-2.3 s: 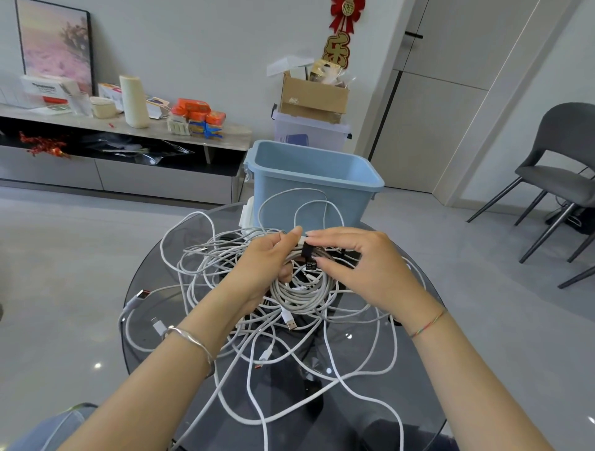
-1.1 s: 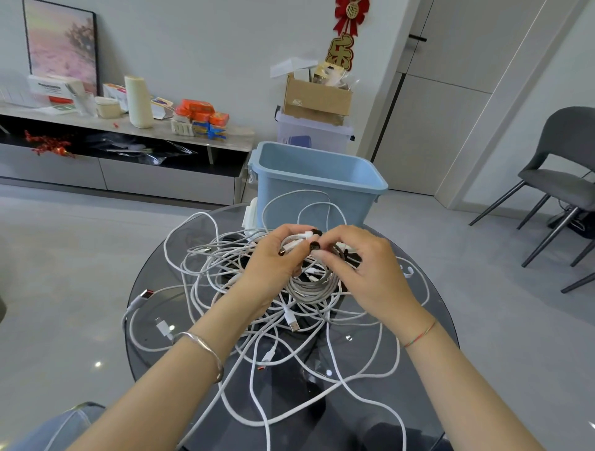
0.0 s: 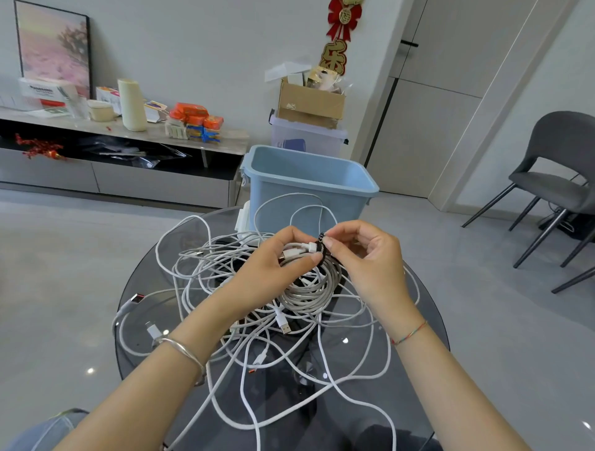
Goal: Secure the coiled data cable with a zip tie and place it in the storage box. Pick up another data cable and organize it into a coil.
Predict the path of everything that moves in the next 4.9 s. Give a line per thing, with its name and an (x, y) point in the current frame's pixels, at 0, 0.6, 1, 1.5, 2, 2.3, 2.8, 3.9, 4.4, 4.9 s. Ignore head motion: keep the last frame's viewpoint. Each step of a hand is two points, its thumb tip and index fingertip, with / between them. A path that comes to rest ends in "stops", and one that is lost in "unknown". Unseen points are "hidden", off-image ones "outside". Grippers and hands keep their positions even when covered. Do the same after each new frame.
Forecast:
white data cable: (309, 284) (316, 211) (333, 121) (320, 184) (325, 209) (324, 204) hidden hidden hidden hidden
black cable tie: (320, 246) (334, 182) (349, 95) (328, 177) (334, 211) hidden hidden hidden hidden hidden
white data cable: hidden hidden hidden hidden hidden hidden hidden (307, 105) (346, 15) (316, 35)
left hand: (321, 253)/(319, 249) (325, 164)/(320, 176) (340, 80)/(337, 90) (321, 177)/(319, 177) (329, 205)/(320, 212) (324, 201)/(305, 205) (322, 167)/(322, 163) (305, 72)/(317, 78) (301, 73)/(316, 90) outside/(343, 8)
right hand: (324, 239)/(324, 236) (331, 185)/(325, 188) (342, 100)/(341, 116) (341, 151)/(342, 160) (345, 158)/(347, 158) (346, 157)/(348, 157) (342, 184)/(344, 174) (333, 101)/(331, 103) outside (322, 40)/outside

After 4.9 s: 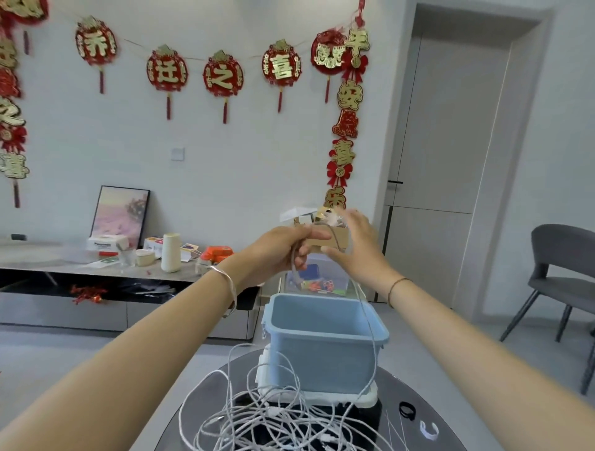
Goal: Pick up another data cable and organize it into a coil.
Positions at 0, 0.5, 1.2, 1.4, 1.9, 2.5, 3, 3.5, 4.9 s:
white data cable: (316, 246) (307, 221) (303, 246) (313, 244) (323, 231) (287, 238) (310, 260) (325, 269) (314, 263)
left hand: (311, 224)/(332, 238) (299, 178)/(327, 184) (306, 216)/(314, 235) (315, 226)/(330, 260) (318, 201)/(347, 206) (292, 216)/(303, 211) (321, 242)/(340, 261) (331, 240)/(345, 274) (324, 254)/(325, 288)
right hand: (321, 245)/(332, 210) (307, 247)/(299, 260) (314, 239)/(326, 251) (334, 226)/(346, 233) (333, 227)/(316, 239) (307, 269)/(306, 272) (333, 220)/(342, 233) (328, 216)/(333, 231) (342, 227)/(350, 232)

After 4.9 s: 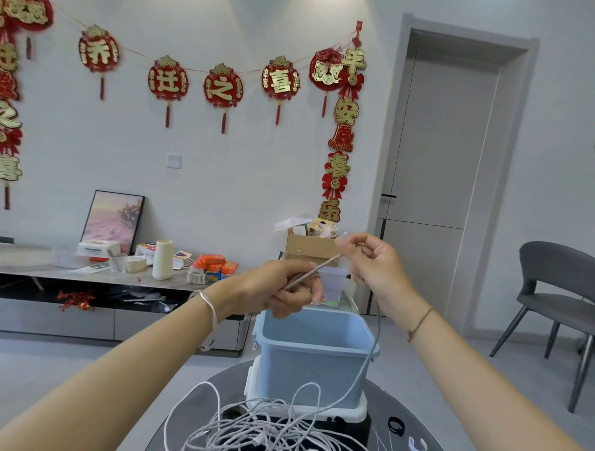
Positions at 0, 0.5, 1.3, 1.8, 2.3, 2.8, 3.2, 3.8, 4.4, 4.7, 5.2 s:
white data cable: (307, 275) (287, 228) (294, 280) (309, 281) (282, 241) (287, 275) (303, 284) (268, 246) (267, 241) (304, 286) (299, 272)
left hand: (317, 267)/(317, 301) (276, 193)/(286, 203) (308, 258)/(305, 295) (320, 242)/(312, 266) (271, 206)/(297, 211) (296, 245)/(307, 279) (315, 239)/(316, 276) (251, 205)/(283, 205) (297, 223)/(301, 240) (319, 252)/(316, 307) (317, 239)/(291, 251)
right hand: (335, 241)/(342, 246) (309, 272)/(295, 283) (307, 278)/(323, 276) (330, 254)/(322, 251) (296, 289)/(284, 297) (309, 273)/(312, 283) (325, 241)/(329, 249) (300, 302)/(290, 315) (301, 279)/(297, 283) (333, 236)/(328, 251) (338, 219)/(327, 239)

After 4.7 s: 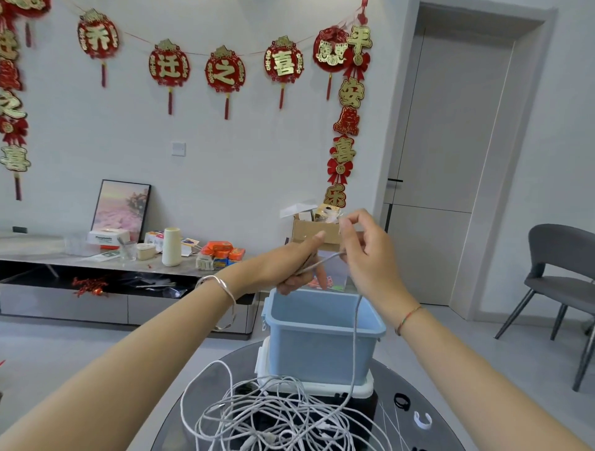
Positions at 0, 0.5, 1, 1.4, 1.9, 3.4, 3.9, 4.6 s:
white data cable: (311, 266) (306, 252) (272, 202) (282, 197) (320, 264) (307, 286) (325, 311) (366, 345)
left hand: (326, 232)/(323, 286) (324, 219)/(298, 231) (259, 165)/(251, 171) (294, 179)/(307, 208) (343, 223)/(321, 257) (308, 239)/(318, 302) (329, 248)/(323, 305) (360, 295)/(362, 324)
right hand: (340, 216)/(335, 231) (345, 200)/(333, 220) (298, 271)/(289, 278) (311, 209)/(311, 215) (357, 179)/(346, 208) (314, 271)/(321, 272) (325, 277)/(327, 291) (401, 308)/(391, 319)

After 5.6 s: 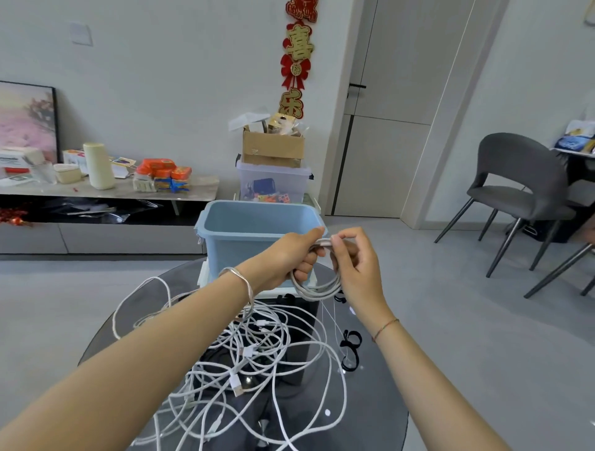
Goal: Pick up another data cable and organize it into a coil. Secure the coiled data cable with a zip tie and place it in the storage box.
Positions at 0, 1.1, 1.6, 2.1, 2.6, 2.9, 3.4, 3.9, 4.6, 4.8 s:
white data cable: (318, 272) (328, 295) (311, 303) (277, 348) (270, 352) (270, 367) (256, 354) (261, 360) (266, 370) (267, 372)
black cable tie: (351, 339) (351, 338) (343, 300) (286, 302) (273, 322) (271, 327) (261, 316) (265, 319) (276, 325) (276, 325)
left hand: (324, 225)/(320, 251) (329, 269)/(324, 279) (311, 269)/(303, 285) (274, 308)/(267, 325) (266, 312)/(258, 327) (271, 323)/(259, 336) (256, 311)/(256, 325) (260, 311)/(259, 327) (271, 325)/(265, 337) (273, 327)/(266, 337)
right hand: (333, 236)/(332, 242) (355, 333)/(358, 331) (350, 288)/(347, 288) (286, 302)/(288, 298) (273, 307)/(277, 305) (271, 314)/(273, 313) (261, 319)/(267, 318) (264, 318)/(263, 317) (274, 308)/(271, 309) (276, 306)/(273, 304)

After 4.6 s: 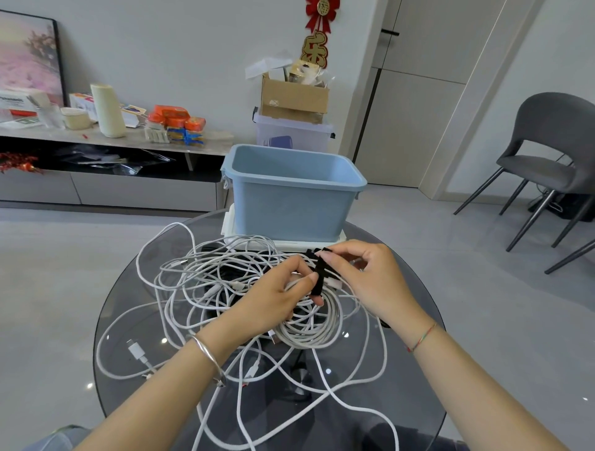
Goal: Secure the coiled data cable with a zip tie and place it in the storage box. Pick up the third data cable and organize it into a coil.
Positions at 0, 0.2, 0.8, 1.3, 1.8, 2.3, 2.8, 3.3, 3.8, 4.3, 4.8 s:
white data cable: (311, 318) (313, 319) (311, 320) (305, 303) (303, 296) (313, 260) (320, 146) (315, 186) (321, 192) (328, 174) (328, 174)
black cable tie: (320, 272) (321, 272) (317, 272) (303, 266) (301, 262) (316, 224) (328, 126) (318, 174) (320, 196) hidden hidden
left hand: (316, 271)/(309, 284) (319, 274)/(312, 283) (315, 271)/(309, 283) (298, 259)/(297, 267) (299, 250)/(295, 259) (312, 211)/(308, 222) (320, 119)/(319, 133) (310, 173)/(304, 178) (314, 182)/(306, 188) (313, 172)/(314, 169) (296, 259)/(297, 246)
right hand: (321, 253)/(317, 255) (323, 251)/(319, 249) (320, 253)/(315, 254) (310, 268)/(304, 262) (313, 270)/(303, 260) (313, 234)/(316, 216) (323, 129)/(327, 127) (334, 147)/(334, 144) (334, 160)/(333, 161) (340, 179)/(341, 175) (313, 275)/(315, 280)

